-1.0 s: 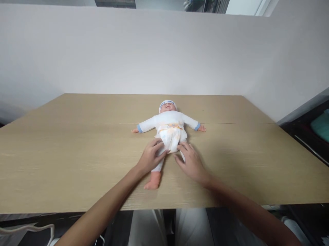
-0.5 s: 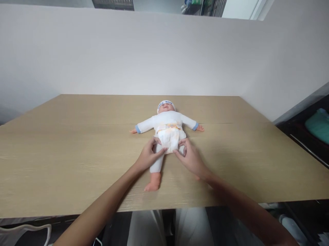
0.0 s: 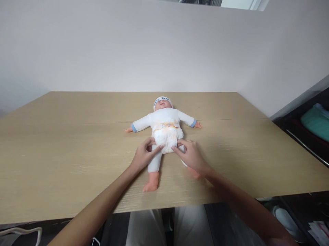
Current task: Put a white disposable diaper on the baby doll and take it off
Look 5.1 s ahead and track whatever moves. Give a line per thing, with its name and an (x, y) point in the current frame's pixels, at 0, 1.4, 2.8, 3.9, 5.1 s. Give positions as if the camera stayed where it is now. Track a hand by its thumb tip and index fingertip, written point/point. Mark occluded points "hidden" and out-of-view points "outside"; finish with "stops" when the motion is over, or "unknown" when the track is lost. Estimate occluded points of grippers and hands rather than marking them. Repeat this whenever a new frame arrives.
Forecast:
baby doll in white outfit: (165, 124) (166, 126) outside outside outside
white disposable diaper: (167, 137) (167, 136) (167, 136) outside hidden
left hand: (164, 146)/(160, 145) (150, 127)/(146, 118) outside outside outside
right hand: (173, 146)/(176, 149) (183, 123)/(186, 114) outside/(194, 238) outside unknown

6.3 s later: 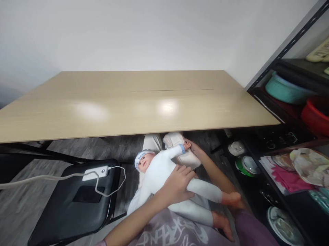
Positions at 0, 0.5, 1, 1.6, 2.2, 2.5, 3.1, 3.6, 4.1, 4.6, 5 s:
baby doll in white outfit: (166, 175) (165, 175) (165, 175) (164, 177) (171, 181) (181, 151) (173, 124) (167, 97) (164, 88) (163, 83) (163, 83)
left hand: (194, 195)/(197, 180) (194, 195)/(196, 180) (193, 194)/(196, 180) (191, 196)/(199, 183) (149, 189)/(144, 181) (153, 154)/(149, 148) (149, 119)/(142, 116) (147, 95)/(143, 91) (145, 89)/(141, 84) (142, 92)/(137, 85) (160, 150)/(159, 151)

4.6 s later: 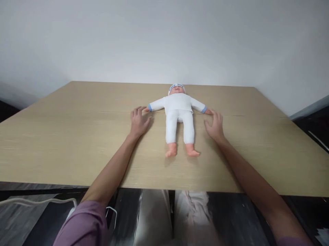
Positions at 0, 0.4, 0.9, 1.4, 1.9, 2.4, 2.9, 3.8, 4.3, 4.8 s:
baby doll in white outfit: (178, 108) (178, 108) (178, 108) (178, 108) (178, 108) (178, 108) (178, 108) (178, 99) (174, 100) (177, 105)
white disposable diaper: (194, 215) (194, 215) (199, 222) outside (183, 216) (179, 211) (177, 181) (183, 179) (179, 158) (174, 139)
left hand: (152, 116)/(146, 108) (169, 229)/(166, 227) (203, 227)/(196, 219) outside (181, 223)/(177, 221) (177, 224)/(176, 217) (164, 146)/(176, 133) (194, 121)/(195, 110) (186, 105)/(185, 94) (187, 130)/(190, 120)
right hand: (205, 120)/(208, 110) (213, 216)/(211, 212) (202, 215)/(203, 207) outside/(209, 223) (193, 214)/(205, 198) (175, 188)/(171, 168) (171, 185)/(171, 166) (174, 159)/(170, 145) unknown

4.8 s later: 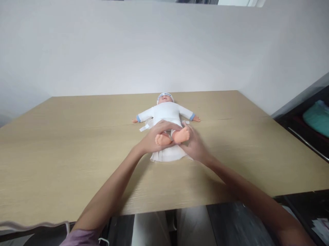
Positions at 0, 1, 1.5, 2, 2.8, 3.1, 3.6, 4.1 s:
baby doll in white outfit: (167, 118) (166, 118) (168, 127) stops
white disposable diaper: (168, 152) (169, 148) (169, 149) (167, 124) (169, 136) (172, 138) (171, 139) (169, 140)
left hand: (179, 143)/(181, 132) (150, 153)/(159, 151) (159, 157)/(161, 152) (158, 113)/(158, 113) (154, 118)/(153, 119) (177, 126)/(176, 124) (183, 133)/(179, 124) (180, 134)/(178, 122)
right hand: (178, 141)/(183, 121) (188, 144)/(180, 147) (179, 158)/(174, 144) (175, 114)/(174, 117) (188, 124)/(188, 127) (189, 134)/(192, 134) (191, 132)/(196, 136) (176, 126)/(178, 127)

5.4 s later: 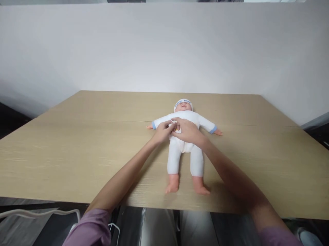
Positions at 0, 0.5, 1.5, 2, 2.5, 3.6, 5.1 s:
baby doll in white outfit: (185, 128) (185, 128) (185, 128) (185, 128) (185, 128) (185, 128) (212, 187)
white disposable diaper: (184, 142) (184, 140) (185, 137) (185, 137) (185, 138) (185, 138) (222, 212)
left hand: (176, 122)/(173, 131) (175, 124)/(172, 126) (184, 150)/(176, 153) (183, 149)/(179, 152) (182, 147)/(172, 141) (183, 144)/(177, 147) (174, 189)/(160, 180)
right hand: (172, 131)/(171, 121) (180, 127)/(174, 119) (188, 152)/(189, 152) (188, 154)/(188, 151) (192, 147)/(197, 145) (192, 147)/(192, 147) (230, 161)/(225, 151)

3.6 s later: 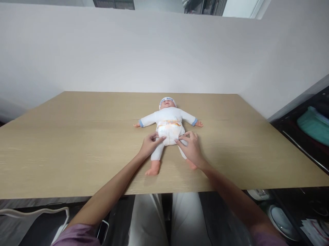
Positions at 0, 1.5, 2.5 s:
baby doll in white outfit: (169, 122) (190, 172) outside
white disposable diaper: (170, 133) (198, 190) (198, 190)
left hand: (166, 137)/(162, 140) (157, 175)/(146, 169) outside
right hand: (175, 140)/(176, 140) (204, 148)/(201, 140) outside

